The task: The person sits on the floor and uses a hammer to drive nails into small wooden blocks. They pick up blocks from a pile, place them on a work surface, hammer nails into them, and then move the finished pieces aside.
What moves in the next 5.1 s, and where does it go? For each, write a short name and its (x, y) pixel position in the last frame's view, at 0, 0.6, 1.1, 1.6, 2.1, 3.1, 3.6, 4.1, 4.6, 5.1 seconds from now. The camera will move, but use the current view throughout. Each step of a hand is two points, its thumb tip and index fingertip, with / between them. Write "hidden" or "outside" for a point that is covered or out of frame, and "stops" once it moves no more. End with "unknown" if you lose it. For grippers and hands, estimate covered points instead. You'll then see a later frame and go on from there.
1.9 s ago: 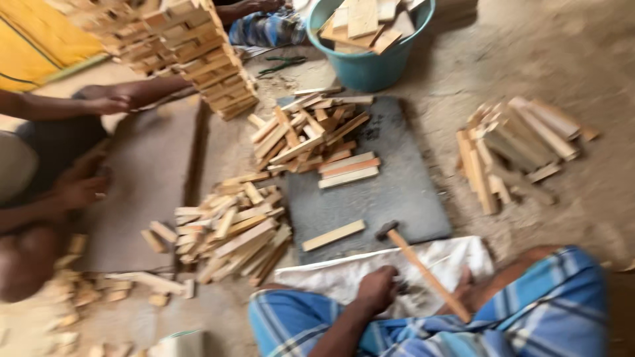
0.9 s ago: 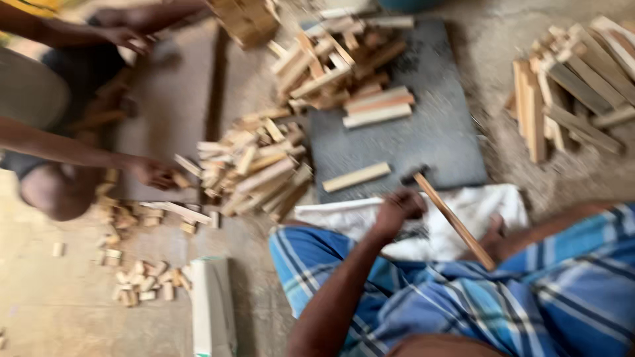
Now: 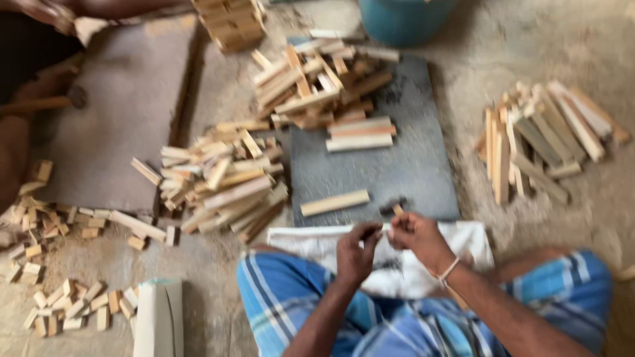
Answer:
hammer with wooden handle: (421, 243) (421, 243) (421, 243) (420, 223) (407, 223) (394, 222) (457, 239) (419, 223) (397, 221) (407, 224)
pale cream wooden block: (335, 203) (335, 203) (335, 203) (335, 203) (335, 203) (335, 203) (335, 203) (334, 187) (319, 208) (319, 208)
left hand: (379, 235)/(377, 228) (389, 256)/(389, 246) (392, 263)/(396, 258) (384, 255)/(389, 253) (351, 219)/(346, 210) (347, 204)/(344, 198) (339, 205)/(336, 189) (322, 182)/(307, 174) (384, 259)/(384, 248) (374, 260)/(379, 250)
right hand: (394, 236)/(393, 232) (406, 137)/(412, 133) (442, 257)/(449, 242) (423, 245)/(424, 250) (409, 246)/(409, 252) (409, 254)/(417, 246) (426, 258)/(430, 257) (424, 254)/(429, 262) (405, 250)/(408, 257) (412, 255)/(412, 252)

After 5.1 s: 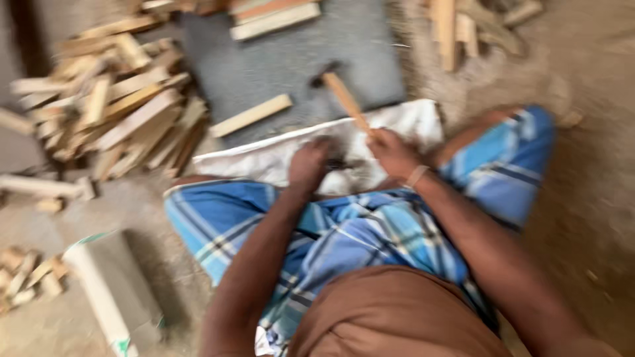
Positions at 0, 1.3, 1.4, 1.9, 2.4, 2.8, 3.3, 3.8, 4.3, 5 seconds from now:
hammer with wooden handle: (354, 112) (359, 106) (354, 109) (349, 116) (341, 111) (352, 105) (356, 93) (372, 101) (368, 111) (368, 111)
pale cream wooden block: (250, 116) (250, 116) (250, 116) (250, 116) (250, 116) (250, 116) (256, 117) (18, 144) stops
greyish wooden block: outside outside outside outside outside outside outside outside outside (267, 47)
orange wooden block: (273, 8) (273, 8) (273, 8) (273, 8) (273, 8) (273, 8) (273, 8) (273, 8) (273, 8) (268, 61)
whitish wooden block: (276, 22) (276, 22) (276, 22) (276, 22) (276, 22) (276, 22) (276, 22) (276, 22) (276, 22) (272, 75)
left hand: (328, 160)/(330, 149) (317, 149)/(324, 133) (310, 143)/(314, 123) (269, 114)/(270, 104) (291, 107)/(278, 94) (291, 111)/(270, 88) (290, 116)/(290, 96) (71, 145)/(61, 117) (282, 58)/(261, 27) (286, 73)/(264, 49)
right hand: (365, 146)/(365, 143) (364, 139)/(373, 147) (362, 142)/(370, 149) (363, 146)/(364, 154) (358, 146)/(367, 136) (370, 144)/(373, 129) (368, 136)/(374, 133) (382, 135)/(383, 140) (384, 179)/(376, 136) (368, 169)/(366, 131)

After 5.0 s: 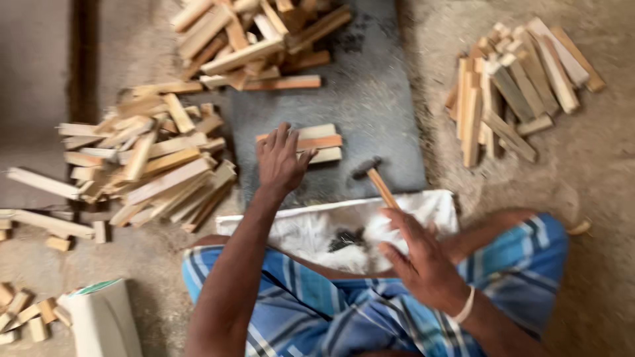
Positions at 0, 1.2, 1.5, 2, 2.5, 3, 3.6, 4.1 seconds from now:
hammer with wooden handle: (388, 198) (388, 197) (388, 198) (386, 199) (385, 197) (384, 197) (385, 198) (367, 192)
greyish wooden block: (303, 133) (291, 127) stops
yellowish wooden block: (238, 76) (234, 79) (244, 92) (260, 106) (288, 173) (291, 194) stops
left hand: (312, 149)/(295, 126) (296, 106)/(284, 78) (280, 118)/(282, 103) (284, 112)/(288, 98) (315, 174)/(317, 157) (369, 247)/(367, 231) (352, 238)/(358, 231) (356, 233)/(355, 221)
right hand: (386, 260)/(388, 224) (393, 235)/(396, 221) (393, 236)/(395, 223) (399, 236)/(394, 225) (394, 232)/(387, 223) (391, 229)/(386, 223) (391, 228)/(389, 229) (373, 220)/(375, 225)

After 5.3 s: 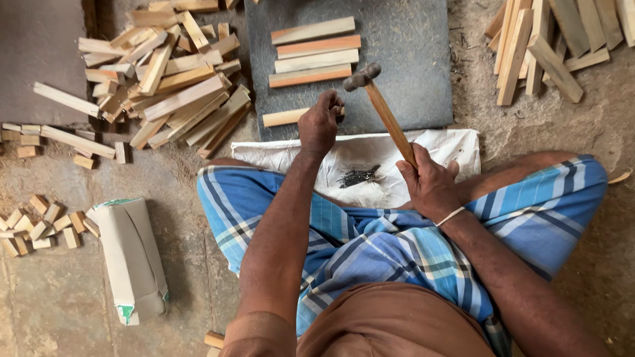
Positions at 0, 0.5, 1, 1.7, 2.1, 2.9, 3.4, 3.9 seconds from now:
hammer with wooden handle: (391, 123) (441, 121) (409, 125) (402, 120) (379, 128) (381, 124) (391, 139) (398, 134)
left hand: (336, 105)/(335, 94) (331, 105)/(322, 79) (336, 98)/(337, 84) (328, 113)/(329, 104) (362, 171)/(369, 167) (306, 113)/(311, 107) (345, 152)/(345, 144) (373, 141)/(372, 136)
right hand: (399, 163)/(409, 148) (426, 167)/(437, 148) (412, 155)/(413, 161) (408, 153)/(410, 164) (390, 158)/(393, 169) (390, 154)/(389, 159) (400, 166)/(396, 169) (418, 154)/(414, 153)

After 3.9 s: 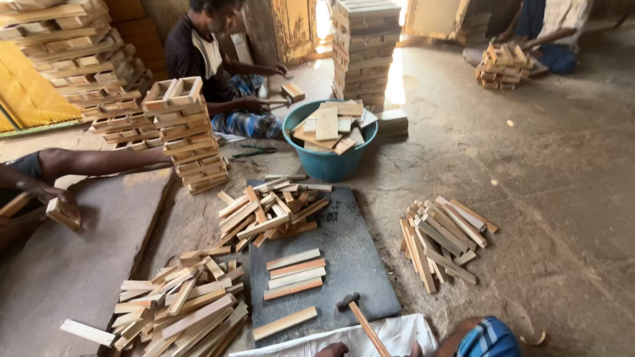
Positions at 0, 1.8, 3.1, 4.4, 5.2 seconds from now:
hammer with wooden handle: (370, 333) (368, 345) (356, 321) (381, 319) (378, 324)
orange and tan wooden block: (293, 289) (293, 289) (293, 289) (293, 289) (303, 307)
yellowish wooden block: (285, 323) (285, 323) (285, 323) (200, 314) hidden
left hand: (351, 341)/(349, 338) outside (315, 316)/(308, 301) (235, 308)/(243, 290) (298, 314)/(302, 314)
right hand: (386, 343)/(384, 344) outside (371, 352)/(379, 348) (387, 351)/outside (380, 351)/outside

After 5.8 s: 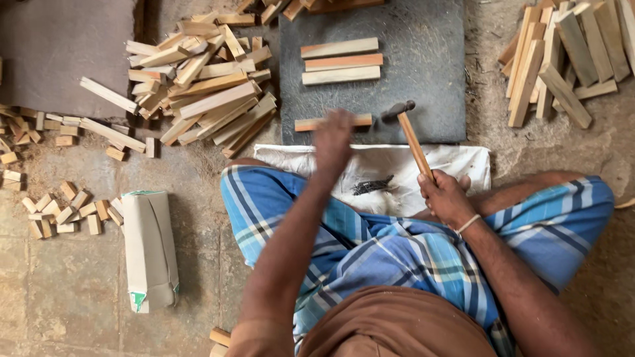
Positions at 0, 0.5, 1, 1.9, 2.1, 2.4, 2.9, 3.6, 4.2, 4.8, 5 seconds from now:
hammer with wooden handle: (415, 147) (417, 146) (400, 150) (408, 147) (408, 147) (402, 139) (429, 157) (427, 139) (399, 142) (400, 143) (394, 146)
orange and tan wooden block: (333, 123) (331, 126) (323, 124) (323, 124) (323, 124) (323, 124) (323, 124) (339, 114) (319, 121) stops
left hand: (346, 135)/(353, 121) (340, 134)/(341, 124) (374, 174)/(380, 169) (354, 116)/(352, 100) (354, 117)/(350, 102) (356, 118)/(351, 107) (346, 119)/(344, 97) (314, 110)/(296, 104) (377, 183)/(383, 181) (377, 178)/(386, 166) (364, 159)/(375, 151)
right hand: (419, 176)/(422, 188) (417, 175)/(420, 186) (407, 181)/(412, 190) (411, 176)/(410, 183) (410, 175)/(413, 183) (411, 176)/(422, 165) (418, 177)/(429, 163) (423, 170)/(424, 178) (403, 173)/(402, 178) stops

